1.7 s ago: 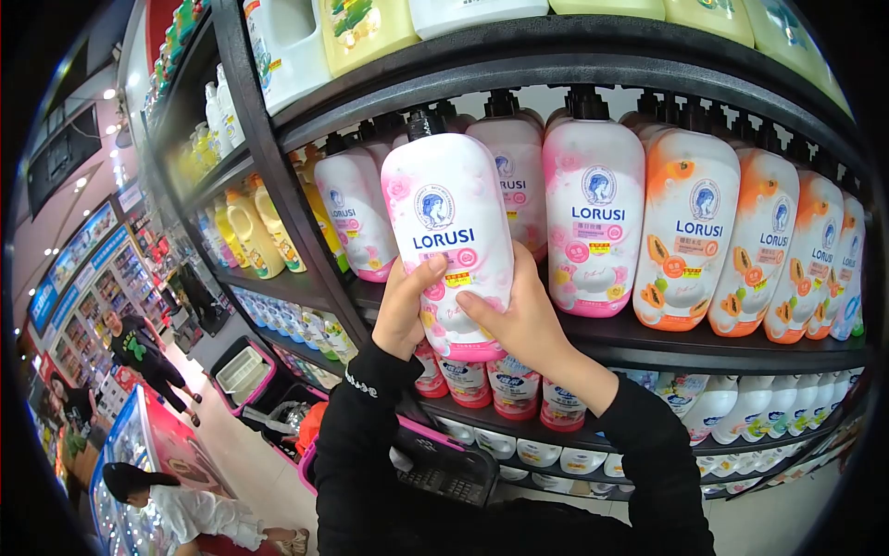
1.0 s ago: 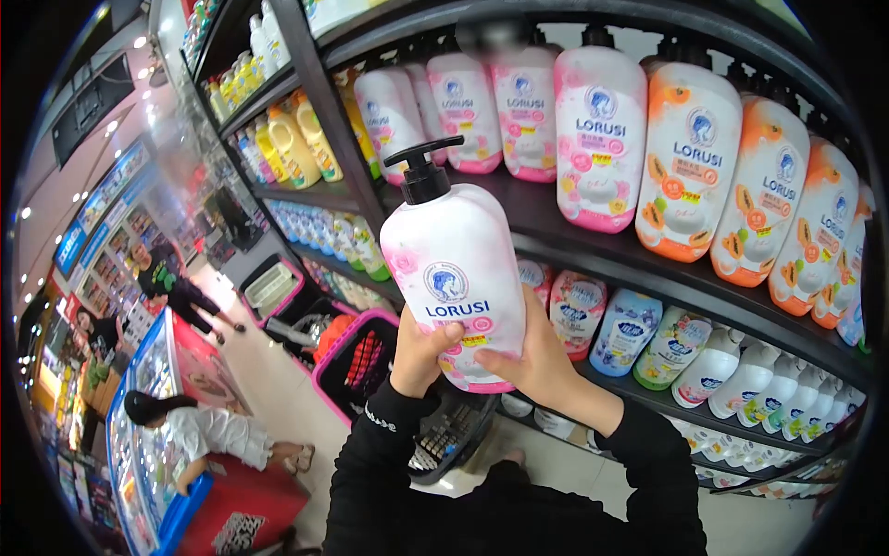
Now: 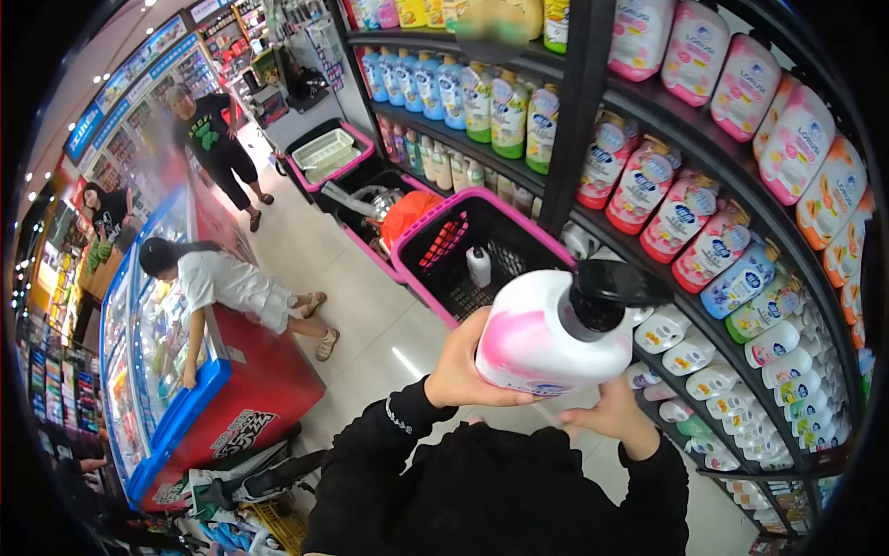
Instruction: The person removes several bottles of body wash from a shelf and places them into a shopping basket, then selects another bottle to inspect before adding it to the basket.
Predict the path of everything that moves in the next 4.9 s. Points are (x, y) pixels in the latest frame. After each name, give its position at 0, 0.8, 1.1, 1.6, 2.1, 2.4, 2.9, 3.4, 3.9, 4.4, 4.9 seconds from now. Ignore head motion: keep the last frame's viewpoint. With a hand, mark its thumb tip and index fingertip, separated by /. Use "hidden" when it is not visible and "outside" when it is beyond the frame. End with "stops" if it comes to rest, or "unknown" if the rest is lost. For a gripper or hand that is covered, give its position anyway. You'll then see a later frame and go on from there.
pink LORUSI body wash pump bottle: (558, 334) (580, 334) (581, 296) (525, 265) (486, 257) (471, 268) (468, 277) stops
left hand: (530, 400)/(519, 313) (550, 375)/(557, 316) (560, 336)/(563, 288) (512, 296)/(526, 269) (477, 279)/(479, 298) (459, 265)/(480, 271) (461, 275)/(472, 280) (459, 272)/(470, 276) (450, 269)/(469, 275) (456, 303)/(463, 307) (490, 295)/(488, 298)
right hand: (554, 423)/(588, 328) (588, 382)/(593, 294) (592, 328)/(590, 268) (527, 279)/(536, 245) (485, 274)/(498, 253) (469, 278)/(481, 260) (463, 284)/(477, 268) (470, 295)/(482, 281) (469, 294)/(480, 278) (476, 316)/(482, 308) (480, 328)/(485, 319)

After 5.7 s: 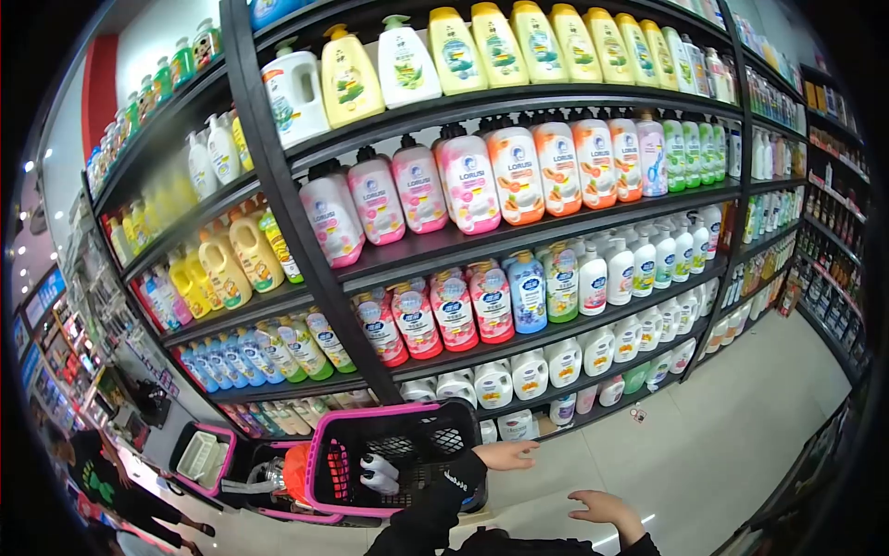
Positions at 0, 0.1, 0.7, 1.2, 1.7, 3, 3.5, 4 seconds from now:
pink LORUSI body wash pump bottle: (468, 181) (468, 181) (468, 181) (468, 181) (469, 178) (469, 177) (452, 187) (430, 228)
left hand: (532, 463)/(534, 445) (536, 459)/(541, 440) (482, 315)/(488, 300) (449, 253)/(442, 236) (472, 201)/(449, 191) (476, 191)/(463, 182) (448, 200)/(444, 196) (437, 249)/(430, 244)
right hand: (567, 516)/(568, 497) (572, 514)/(573, 495) (552, 403)/(547, 388) (531, 318)/(519, 300) (523, 242)/(510, 221) (497, 239)/(493, 207) (477, 214)/(482, 187) (469, 265)/(467, 231)

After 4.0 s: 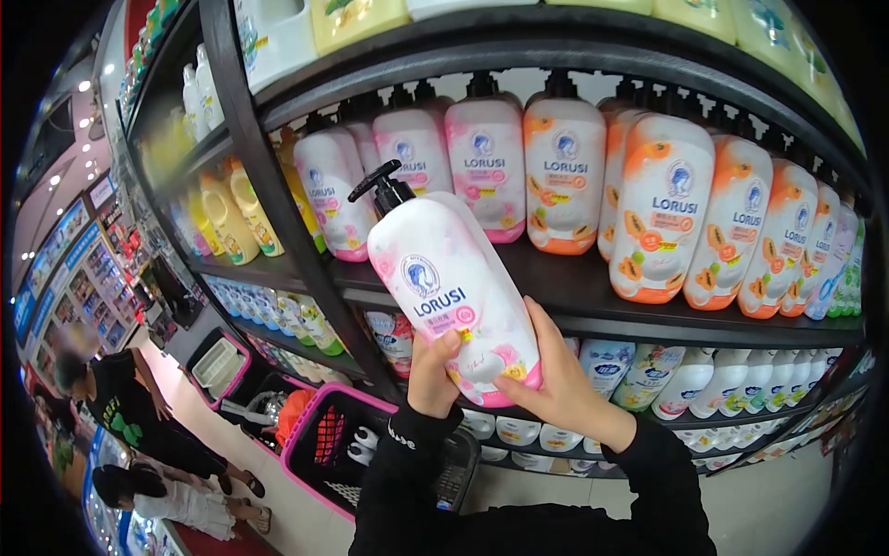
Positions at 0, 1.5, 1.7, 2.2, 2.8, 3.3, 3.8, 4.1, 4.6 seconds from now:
pink LORUSI body wash pump bottle: (451, 292) outside outside outside (313, 476) (333, 456) (347, 464) (350, 466) (357, 472)
left hand: (454, 333)/(460, 297) outside outside outside (318, 499)/(322, 469) (353, 481)/(354, 467) (341, 460)/(361, 462) (345, 461)/(362, 463) (350, 466)/(363, 470)
right hand: (499, 383)/(531, 303) outside outside outside (295, 486)/(301, 451) (333, 471)/(338, 445) (340, 474)/(348, 452) (344, 475)/(351, 454) (351, 478)/(358, 460)

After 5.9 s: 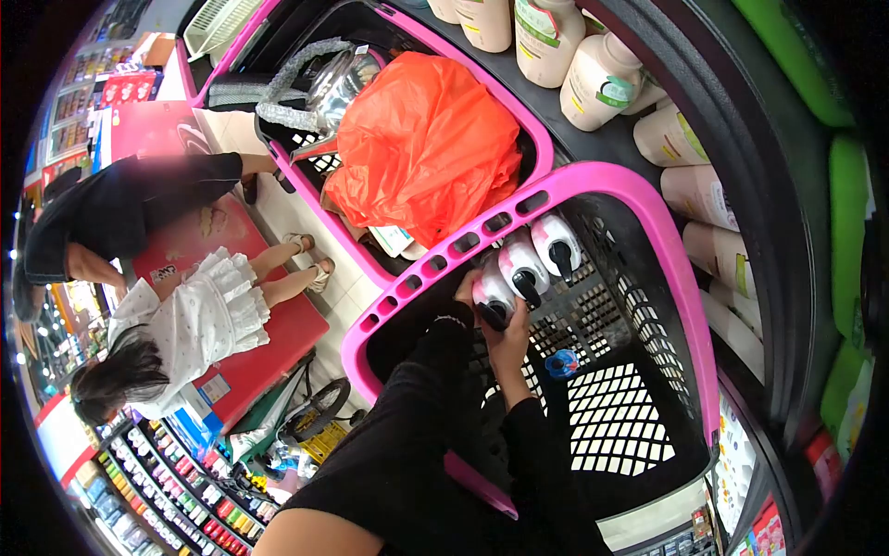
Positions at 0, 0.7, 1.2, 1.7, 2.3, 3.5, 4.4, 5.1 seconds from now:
left hand: (477, 266)/(498, 271) (460, 280)/(489, 292) (519, 393)/(507, 364) outside/(560, 533) outside outside unknown
right hand: (484, 316)/(518, 295) (502, 355)/(521, 329) (526, 451)/(529, 440) outside/(534, 546) outside outside unknown

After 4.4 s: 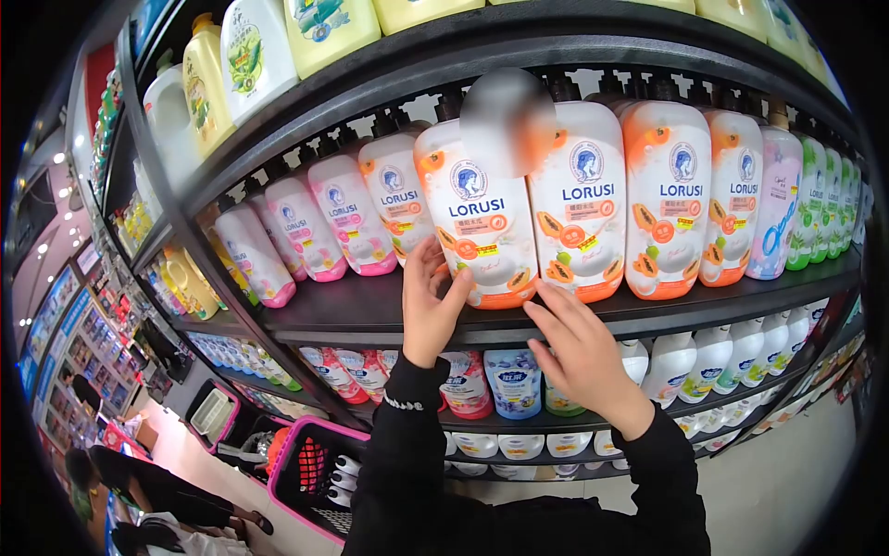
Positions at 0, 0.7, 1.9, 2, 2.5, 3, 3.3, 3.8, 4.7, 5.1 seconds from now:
orange papaya LORUSI body wash pump bottle: (476, 208) (472, 213) (424, 228) (423, 238) (348, 333) (207, 432) (210, 460) (265, 553) outside (223, 481)
left hand: (466, 274)/(431, 238) (486, 260)/(466, 231) (423, 262)/(428, 236) (421, 268)/(428, 243) (373, 379)/(380, 336) (248, 509)/(264, 446) (265, 552)/(271, 500) outside outside (227, 535)/(226, 492)
right hand: (540, 345)/(537, 307) (502, 342)/(515, 284) (453, 261)/(478, 197) (451, 266)/(475, 200) (395, 377)/(405, 297) (263, 510)/(240, 451) outside/(232, 506) outside outside (238, 550)/(250, 501)

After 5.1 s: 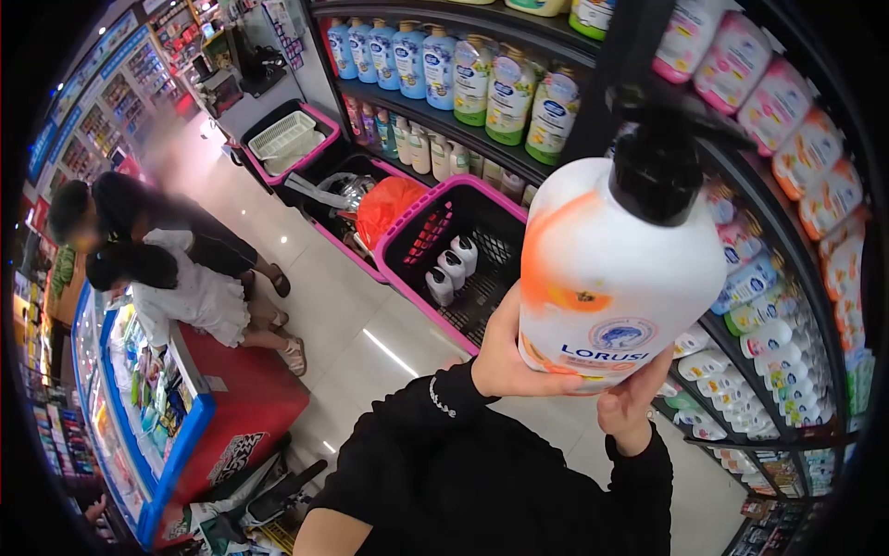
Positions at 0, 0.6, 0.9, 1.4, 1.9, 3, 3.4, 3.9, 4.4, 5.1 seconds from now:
orange papaya LORUSI body wash pump bottle: (615, 267) (518, 210) (510, 237) (517, 295) (512, 308) (489, 278) stops
left hand: (577, 385)/(565, 282) (484, 265)/(475, 209) (483, 283)/(477, 238) (493, 318)/(504, 288) (500, 320)/(500, 318) (487, 287)/(484, 278) (486, 309)/(484, 298) (497, 328)/(502, 319) (479, 356)/(486, 344) (578, 484)/(589, 467)
right hand: (602, 416)/(658, 317) (525, 210)/(534, 150) (516, 239)/(511, 188) (514, 299)/(524, 264) (507, 307)/(516, 286) (487, 277)/(495, 262) (494, 292)/(510, 271) (493, 343)/(496, 334) (501, 376)/(506, 359) (575, 509)/(588, 490)

